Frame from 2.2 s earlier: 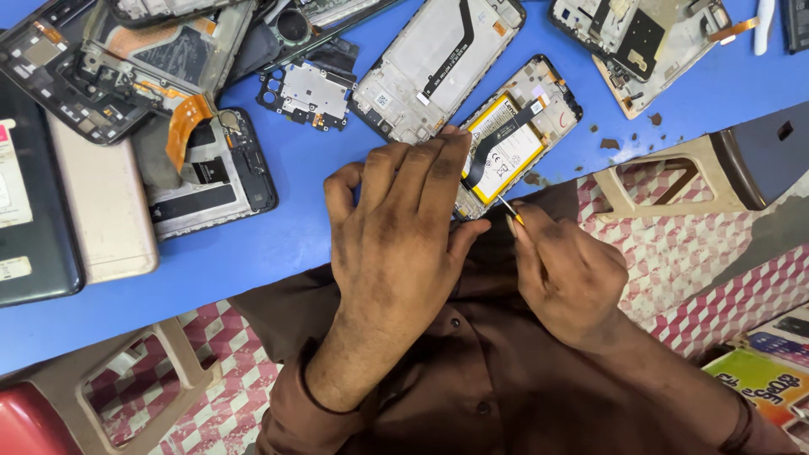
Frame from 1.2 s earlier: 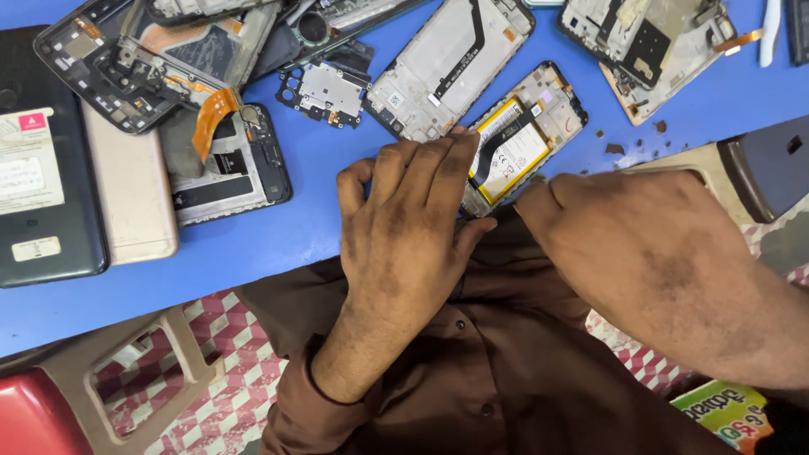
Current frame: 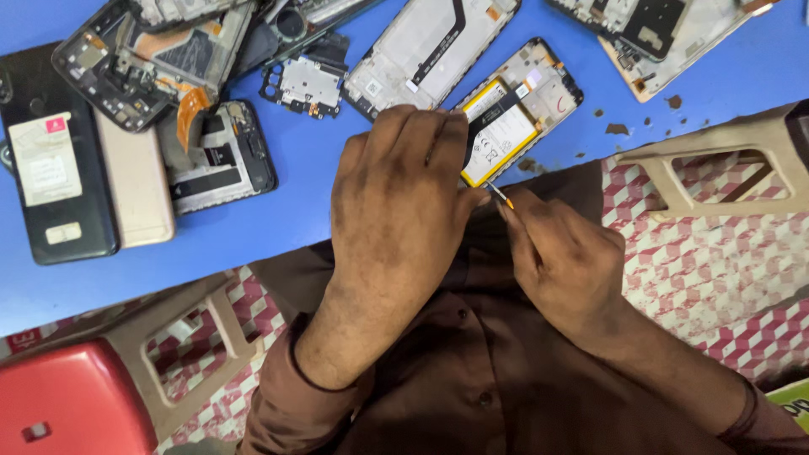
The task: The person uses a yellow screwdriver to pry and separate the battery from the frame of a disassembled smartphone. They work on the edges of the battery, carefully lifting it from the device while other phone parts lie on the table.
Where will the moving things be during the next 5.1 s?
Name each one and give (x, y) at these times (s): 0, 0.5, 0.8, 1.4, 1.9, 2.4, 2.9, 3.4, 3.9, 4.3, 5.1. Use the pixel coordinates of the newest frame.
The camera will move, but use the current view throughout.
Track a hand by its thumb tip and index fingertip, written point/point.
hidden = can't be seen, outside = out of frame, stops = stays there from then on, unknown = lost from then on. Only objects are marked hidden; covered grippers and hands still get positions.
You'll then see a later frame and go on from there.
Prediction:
yellow screwdriver: (509, 203) (507, 203) (504, 198) (514, 203) (534, 203) (538, 202) (535, 204) (535, 200) (507, 200) (504, 204) (533, 199)
opened smartphone frame: (508, 123) (509, 123) (508, 124) (484, 112) (489, 112) (492, 112) (492, 112) (493, 121) (493, 122) (493, 116) (505, 117)
yellow-edged Lenovo battery: (494, 133) (495, 133) (495, 134) (474, 124) (478, 126) (482, 124) (482, 124) (482, 132) (481, 131) (481, 127) (492, 128)
black ribbon cable: (489, 116) (490, 117) (489, 118) (472, 114) (475, 115) (476, 113) (477, 109) (476, 120) (479, 121) (477, 116) (490, 114)
left hand: (481, 202)/(460, 123) (472, 186)/(452, 122) (461, 179)/(447, 120) (455, 164)/(431, 111) (481, 200)/(438, 117) (477, 201)/(441, 110) (477, 198)/(441, 110) (467, 205)/(438, 115) (464, 217)/(445, 112) (466, 212)/(442, 108) (473, 196)/(457, 108)
right hand: (509, 210)/(515, 204) (506, 214)/(519, 208) (514, 219)/(542, 221) (512, 211)/(509, 184) (523, 204)/(523, 189) (520, 202)/(517, 193) (516, 202)/(512, 192) (516, 207)/(515, 182) (508, 205)/(513, 188) (511, 212)/(512, 188) (517, 206)/(518, 186)

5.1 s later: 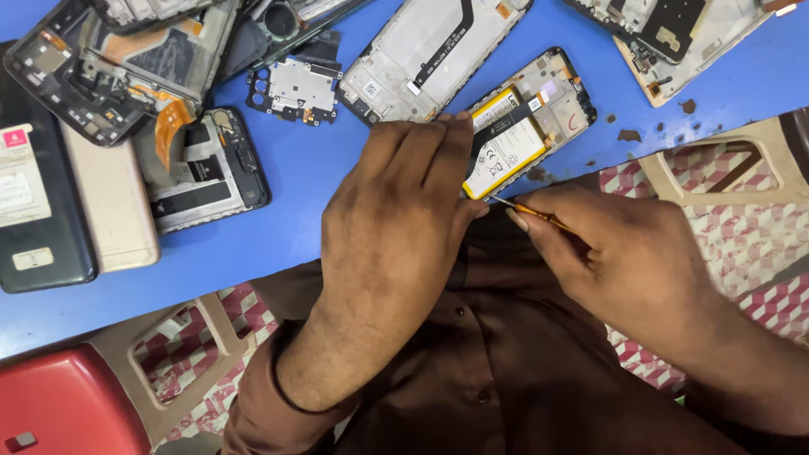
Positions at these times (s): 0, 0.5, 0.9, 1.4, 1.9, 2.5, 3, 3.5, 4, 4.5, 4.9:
yellow screwdriver: (541, 216) (561, 199) (540, 188) (531, 204) (528, 186) (504, 214) (507, 212) (517, 209) (502, 202) (515, 215) (507, 212)
opened smartphone frame: (514, 131) (508, 134) (504, 129) (513, 121) (489, 127) (481, 126) (489, 123) (495, 128) (487, 127) stops
yellow-edged Lenovo battery: (501, 143) (493, 145) (490, 140) (503, 151) (482, 139) (473, 134) (478, 136) (483, 138) (479, 137) stops
black ribbon cable: (498, 128) (490, 131) (485, 129) (452, 160) (419, 192) (413, 202) (417, 193) (415, 200) (415, 201) stops
left hand: (477, 214)/(462, 122) (470, 217)/(457, 126) (468, 223)/(443, 126) (486, 127)/(494, 66) (416, 237)/(421, 207) (438, 207)/(432, 183) (466, 213)/(437, 184) (462, 218)/(442, 184) (459, 217)/(440, 188) (458, 215)/(436, 185) (471, 210)/(440, 189)
right hand: (523, 223)/(525, 201) (544, 212)/(550, 188) (551, 207)/(543, 169) (525, 205)/(529, 178) (523, 182)/(525, 163) (508, 221)/(513, 201) (509, 226)/(514, 207) (509, 227)/(522, 209) (509, 227)/(521, 213) (515, 216)/(520, 204) (507, 213)/(516, 201)

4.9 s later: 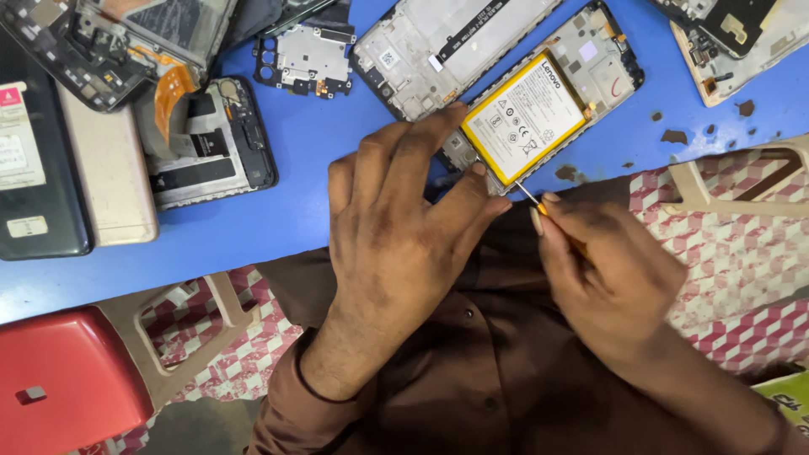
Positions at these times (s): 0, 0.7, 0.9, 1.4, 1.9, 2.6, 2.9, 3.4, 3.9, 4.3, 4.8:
yellow screwdriver: (545, 211) (548, 202) (542, 203) (510, 204) (511, 220) (498, 216) (517, 218) (583, 212) (583, 200) stops
opened smartphone frame: (537, 106) (541, 108) (537, 108) (525, 105) (515, 97) (502, 94) (510, 102) (528, 96) (525, 86) (515, 83) (514, 84)
yellow-edged Lenovo battery: (523, 119) (528, 117) (525, 118) (513, 117) (504, 108) (491, 105) (500, 113) (516, 108) (513, 101) (505, 97) (503, 98)
left hand: (505, 204)/(473, 178) (498, 216)/(480, 171) (497, 214)/(479, 171) (478, 198)/(468, 166) (479, 190)/(460, 167) (468, 177)/(453, 159) (481, 200)/(462, 161) (494, 200)/(473, 159) (488, 200)/(468, 155) (481, 198)/(460, 151) (482, 197)/(461, 149)
right hand: (543, 211)/(557, 200) (552, 228)/(565, 211) (553, 241)/(565, 215) (536, 249)/(531, 232) (511, 230)/(509, 190) (510, 226)/(499, 179) (530, 246)/(525, 208) (558, 208)/(553, 173) (556, 193)/(561, 170) (556, 207)/(555, 175) (552, 202)/(553, 173)

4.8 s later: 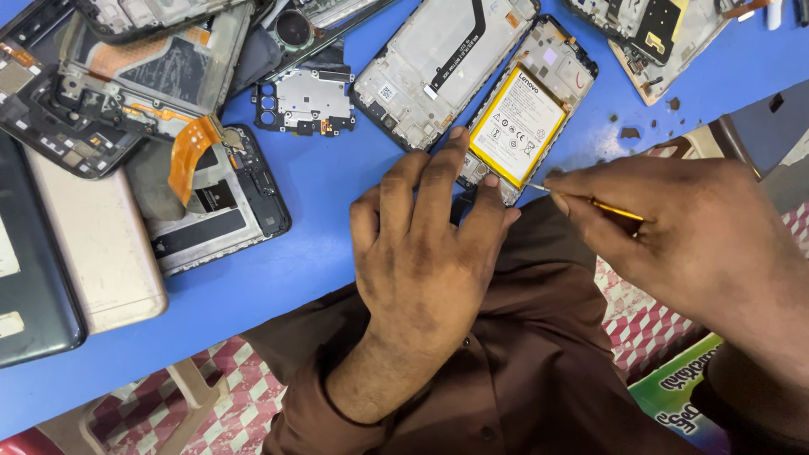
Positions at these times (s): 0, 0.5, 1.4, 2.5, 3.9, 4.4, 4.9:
yellow screwdriver: (589, 202) (591, 204) (591, 177) (604, 203) (551, 190) (579, 213) (556, 204)
opened smartphone frame: (526, 114) (527, 116) (528, 117) (545, 121) (542, 123) (541, 112) (551, 119)
yellow-edged Lenovo battery: (517, 126) (518, 127) (519, 129) (534, 132) (533, 134) (532, 123) (539, 129)
left hand: (507, 215)/(488, 174) (507, 215)/(489, 176) (507, 214)/(488, 180) (520, 215)/(497, 185) (516, 212)/(500, 189) (517, 214)/(500, 182) (523, 219)/(507, 188)
right hand: (568, 208)/(561, 183) (572, 209)/(565, 185) (559, 193)/(557, 172) (576, 209)/(573, 189) (585, 205)/(610, 202) (562, 215)/(567, 193) (554, 213)/(564, 199)

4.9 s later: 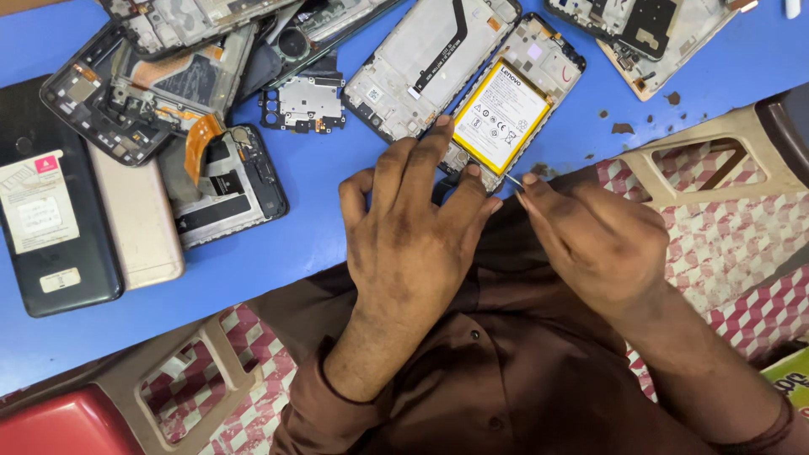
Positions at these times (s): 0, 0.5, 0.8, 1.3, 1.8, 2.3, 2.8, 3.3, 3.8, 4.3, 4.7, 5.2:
yellow screwdriver: (526, 190) (519, 175) (532, 178) (538, 197) (521, 192) (566, 208) (525, 185) (515, 186) (506, 187) (511, 190) (510, 190) (515, 202)
left hand: (493, 204)/(472, 173) (492, 202)/(469, 175) (492, 199)/(465, 171) (487, 197)/(466, 163) (493, 199)/(471, 168) (494, 198)/(474, 170) (505, 192)/(473, 162) (497, 189)/(474, 169) (481, 174)/(472, 167) (481, 185)/(473, 178) (482, 194)/(472, 181) (473, 188)/(469, 183)
right hand: (527, 199)/(531, 184) (566, 197)/(564, 182) (533, 191)/(541, 174) (527, 192)/(531, 177) (520, 197)/(528, 185) (554, 211)/(555, 186) (536, 205)/(538, 182) (529, 231)/(526, 189) (514, 230)/(514, 193) (514, 224)/(516, 195) (513, 225)/(511, 198) (514, 214)/(521, 173)

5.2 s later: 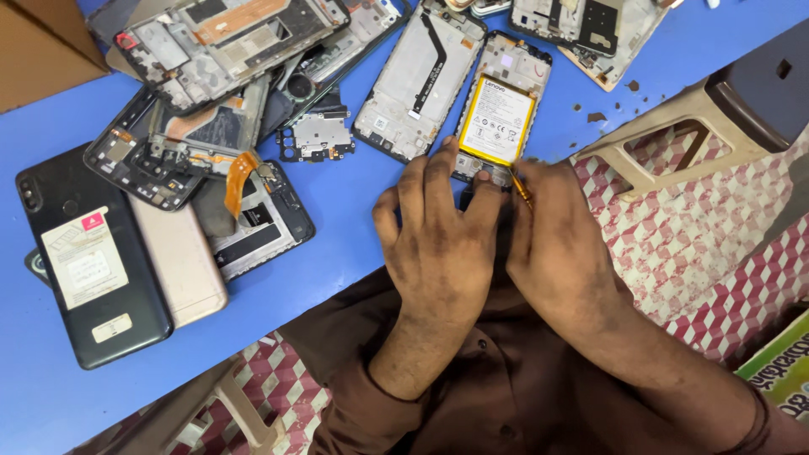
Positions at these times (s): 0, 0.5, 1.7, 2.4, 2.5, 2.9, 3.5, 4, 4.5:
yellow screwdriver: (521, 188) (520, 184) (530, 181) (529, 184) (533, 180) (521, 171) (515, 171) stops
opened smartphone frame: (501, 114) (503, 107) (506, 99) (502, 90) (506, 93) (510, 90) (505, 93) stops
left hand: (483, 182)/(478, 178) (488, 188)/(480, 172) (486, 174)/(481, 171) (503, 184)/(485, 151) (500, 177)/(487, 153) (520, 165)/(489, 149) (520, 173)/(481, 152) (509, 171)/(479, 160) (499, 171)/(481, 151)
right hand: (522, 200)/(522, 161) (521, 195)/(523, 158) (523, 181)/(530, 141) (528, 210)/(530, 135) (535, 202)/(533, 140) (532, 184)/(532, 137) (523, 178)/(524, 155) (524, 181)/(524, 168) (522, 180)/(519, 163)

